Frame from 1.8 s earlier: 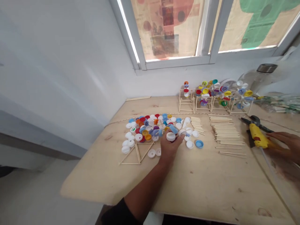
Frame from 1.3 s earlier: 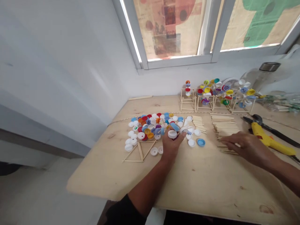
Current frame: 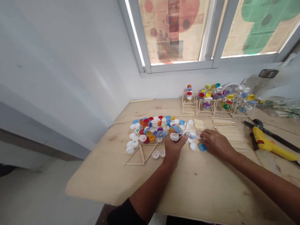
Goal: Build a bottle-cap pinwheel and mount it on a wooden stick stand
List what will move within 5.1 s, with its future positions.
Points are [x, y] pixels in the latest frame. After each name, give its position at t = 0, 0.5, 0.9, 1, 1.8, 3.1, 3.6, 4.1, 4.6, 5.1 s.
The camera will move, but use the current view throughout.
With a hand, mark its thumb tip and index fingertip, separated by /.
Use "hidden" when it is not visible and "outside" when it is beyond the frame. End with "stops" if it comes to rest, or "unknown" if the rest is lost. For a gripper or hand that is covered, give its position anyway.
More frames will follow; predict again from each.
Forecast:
bottle-cap pinwheel: [182, 133] [183, 132] [183, 132] [184, 133] [186, 134] [188, 135] [189, 135] [188, 135] [190, 135] [192, 138]
white bottle cap: [199, 136] [201, 133] [204, 131] [203, 131] [195, 135] [198, 136] [199, 136] [198, 136] [200, 137] [201, 141]
left hand: [189, 136]/[182, 135] [189, 136]/[183, 135] [190, 136]/[184, 137] [190, 137]/[185, 138] [192, 138]/[186, 139] [191, 137]/[189, 136] [191, 137]/[189, 137] [190, 137]/[187, 137] [193, 139]/[189, 139] [198, 142]/[190, 143]
right hand: [203, 139]/[202, 141] [204, 135]/[205, 139] [207, 130]/[207, 133] [204, 131]/[204, 134] [199, 135]/[196, 138] [201, 140]/[196, 139] [201, 140]/[197, 140] [201, 140]/[197, 137] [209, 137]/[205, 131] [206, 135]/[202, 132]

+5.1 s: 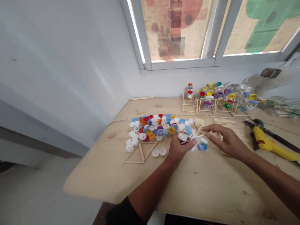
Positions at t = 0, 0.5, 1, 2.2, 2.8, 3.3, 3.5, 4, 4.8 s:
bottle-cap pinwheel: [193, 137] [193, 135] [191, 132] [185, 132] stops
white bottle cap: [203, 141] [203, 141] [199, 139] [192, 141] stops
blue bottle cap: [203, 147] [203, 147] [203, 147] [203, 147] [202, 148] [202, 147] [203, 147] [203, 147] [207, 139]
white bottle cap: [194, 148] [194, 148] [194, 148] [194, 148] [194, 148] [198, 148] [199, 151] stops
left hand: [199, 141]/[191, 142] [197, 140]/[190, 135] [192, 138]/[189, 131] [189, 136]/[185, 132] [189, 134]/[183, 128] [188, 134]/[183, 128] [188, 134]/[183, 129] [189, 134]/[184, 127] [190, 135]/[185, 130]
right hand: [207, 135]/[203, 132] [205, 137]/[202, 139] [202, 137]/[199, 137] [195, 139]/[192, 138] [200, 148]/[195, 147] [202, 151]/[201, 153] [203, 153]/[201, 155] [206, 149]/[203, 149] [207, 141]/[205, 138]

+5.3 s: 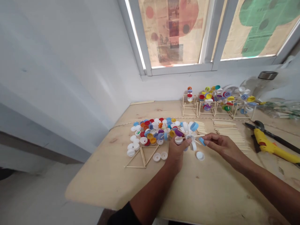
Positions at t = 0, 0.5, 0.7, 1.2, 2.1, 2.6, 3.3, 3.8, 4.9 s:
bottle-cap pinwheel: [188, 134] [189, 135] [189, 135] [188, 135] [188, 135] [187, 135] [184, 132] stops
yellow hot glue gun: [268, 144] [268, 144] [268, 144] [268, 144] [263, 141] [255, 136] [240, 125] [226, 138] [220, 140]
blue bottle cap: [202, 141] [200, 142] [204, 141] [209, 153] stops
left hand: [191, 140]/[187, 136] [192, 140]/[187, 138] [191, 140]/[186, 138] [192, 140]/[185, 137] [193, 139]/[186, 136] [192, 138]/[186, 136] [187, 135]/[182, 134] [187, 134]/[181, 131] [189, 136]/[182, 130]
right hand: [202, 141]/[201, 143] [202, 142]/[201, 147] [204, 141]/[203, 143] [211, 156]/[208, 157] [272, 153]/[267, 144] unknown

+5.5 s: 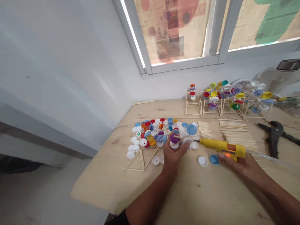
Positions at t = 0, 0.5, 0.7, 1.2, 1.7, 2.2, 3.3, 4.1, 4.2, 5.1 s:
yellow hot glue gun: [225, 148] [225, 148] [225, 149] [225, 149] [226, 148] [224, 151] hidden [286, 146] [285, 146] [283, 153]

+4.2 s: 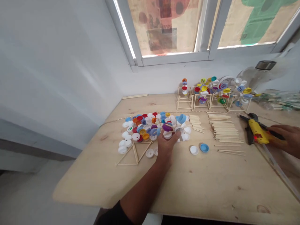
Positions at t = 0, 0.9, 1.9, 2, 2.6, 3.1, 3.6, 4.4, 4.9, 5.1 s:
blue bottle cap: [204, 148] [202, 148] [191, 132] [190, 132] [190, 133] [190, 133] stops
right hand: [269, 134]/[267, 130] [204, 152]/[203, 152] [193, 135]/[191, 136] [192, 135]/[190, 136] [191, 138]/[188, 135] [190, 137]/[188, 134] [188, 136]/[187, 134] [188, 137]/[187, 135] [195, 152]/[195, 152] [194, 152]/[193, 151]

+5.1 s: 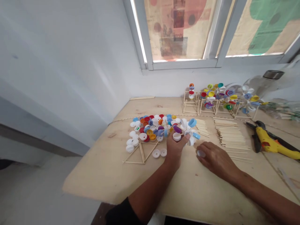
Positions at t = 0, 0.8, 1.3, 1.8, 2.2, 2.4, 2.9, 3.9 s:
bottle-cap pinwheel: [187, 131] [190, 133] [193, 135] stops
white bottle cap: [192, 141] [193, 146] [192, 149] stops
blue bottle cap: [196, 135] [200, 143] [200, 146] stops
white bottle cap: [201, 153] [208, 134] [203, 139] [204, 140] stops
right hand: [200, 155]/[199, 155] [208, 130]/[207, 135] [204, 136]/[202, 143] [203, 144]/[199, 142] [204, 145]/[198, 144] [204, 146]/[199, 144] [205, 142]/[201, 145] [205, 145]/[200, 142]

